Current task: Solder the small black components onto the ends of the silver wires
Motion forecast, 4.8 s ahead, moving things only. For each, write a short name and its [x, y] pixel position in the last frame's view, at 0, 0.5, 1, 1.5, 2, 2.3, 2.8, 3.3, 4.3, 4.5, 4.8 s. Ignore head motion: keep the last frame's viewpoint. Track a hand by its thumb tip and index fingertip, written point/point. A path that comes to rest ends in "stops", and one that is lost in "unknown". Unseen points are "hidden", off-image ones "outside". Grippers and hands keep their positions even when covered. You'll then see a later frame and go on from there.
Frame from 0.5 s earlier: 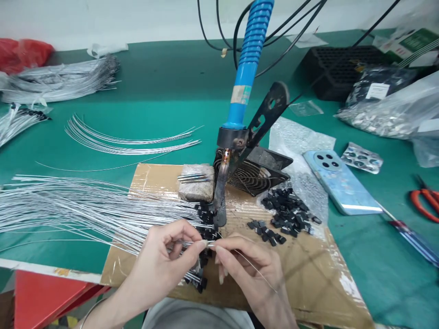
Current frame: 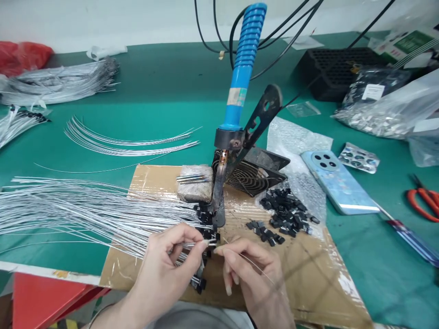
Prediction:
thin solder wire: [254, 266] [256, 268] [256, 266] [257, 262] [259, 268] [258, 267] [253, 261] [265, 270] [257, 265] stops
right hand: [226, 247]/[220, 255] [217, 243]/[210, 245] [219, 241]/[213, 246] [236, 234]/[217, 233] [219, 241]/[212, 237] [219, 244]/[211, 246] [219, 246]/[211, 252] [229, 243]/[213, 242] [221, 239]/[213, 245] stops

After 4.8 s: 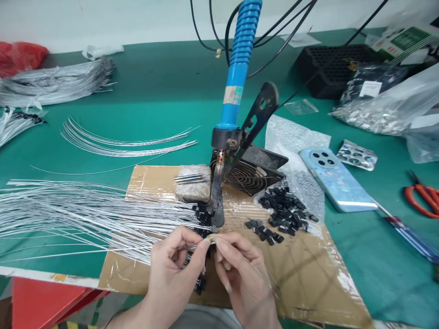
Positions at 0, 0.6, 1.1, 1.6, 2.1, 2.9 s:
thin solder wire: [255, 268] [258, 270] [259, 268] [265, 264] [263, 270] [261, 269]

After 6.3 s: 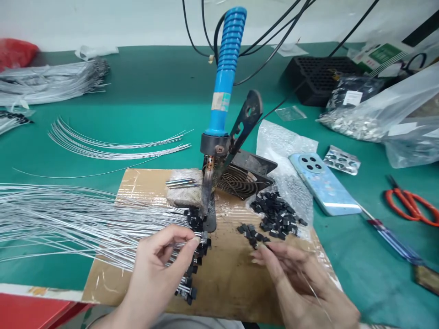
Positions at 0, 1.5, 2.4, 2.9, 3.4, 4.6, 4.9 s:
thin solder wire: hidden [263, 272] [241, 271] [245, 265] [245, 266] [240, 267] [241, 268]
small bunch of silver wires: [113, 250] [121, 249] [119, 233] [119, 229] stops
small black component: hidden [205, 240] [202, 220] [202, 214] stops
left hand: [193, 240]/[197, 247] [202, 243]/[203, 254] [198, 224]/[199, 233] [198, 218]/[200, 225] stops

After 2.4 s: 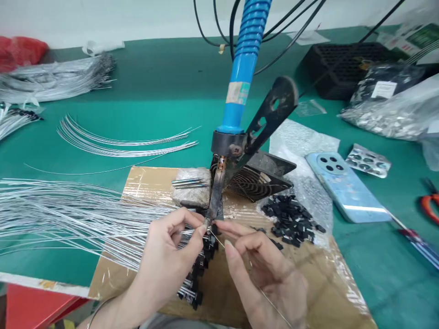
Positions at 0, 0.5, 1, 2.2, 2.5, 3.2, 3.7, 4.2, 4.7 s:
right hand: [229, 243]/[233, 261] [227, 234]/[233, 253] [226, 237]/[232, 253] [224, 240]/[229, 253] [223, 239]/[228, 253] [221, 242]/[227, 253] stops

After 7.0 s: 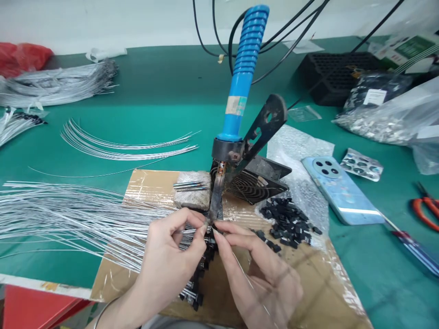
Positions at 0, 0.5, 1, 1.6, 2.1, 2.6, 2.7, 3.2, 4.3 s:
thin solder wire: [246, 276] [245, 276] [305, 260] hidden hidden hidden hidden [242, 282] [253, 273]
small bunch of silver wires: [123, 235] [123, 235] [109, 225] hidden hidden hidden hidden hidden hidden
small black component: [209, 223] [209, 223] [198, 218] hidden hidden hidden hidden hidden hidden
small bunch of silver wires: hidden hidden hidden [134, 153] [126, 149] [96, 201] [105, 213] [118, 229] [123, 233]
left hand: [204, 227]/[208, 238] [204, 227]/[207, 237] [178, 225]/[186, 225] [165, 161]/[165, 152] [140, 141]/[144, 147] [137, 232]/[129, 240] [151, 245]/[143, 251] [161, 250]/[152, 261] [206, 247]/[204, 259]
right hand: [221, 241]/[220, 245] [220, 241]/[220, 247] [314, 246]/[280, 238] [350, 249]/[310, 246] [340, 244]/[300, 245] [262, 256]/[250, 266] [231, 271]/[226, 281] [211, 264]/[218, 287] [227, 254]/[218, 257]

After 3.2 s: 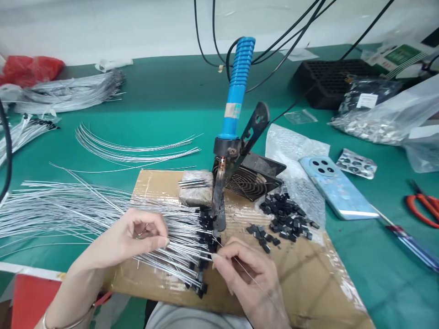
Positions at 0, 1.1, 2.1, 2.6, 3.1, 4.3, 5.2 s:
thin solder wire: [244, 269] [253, 261] [257, 273] [258, 271] [257, 264] [258, 269] [252, 267]
small bunch of silver wires: [130, 220] [134, 224] [134, 246] stops
left hand: [168, 240]/[161, 250] [210, 238]/[207, 249] [211, 246]/[212, 257] [211, 244]/[208, 259] [209, 248]/[209, 265] [211, 241]/[211, 258] [209, 239]/[210, 253]
right hand: [215, 253]/[221, 275] [229, 244]/[221, 248] [225, 246]/[216, 245] [222, 248]/[215, 251] [224, 250]/[217, 257] [225, 243]/[216, 249] [219, 246]/[214, 245]

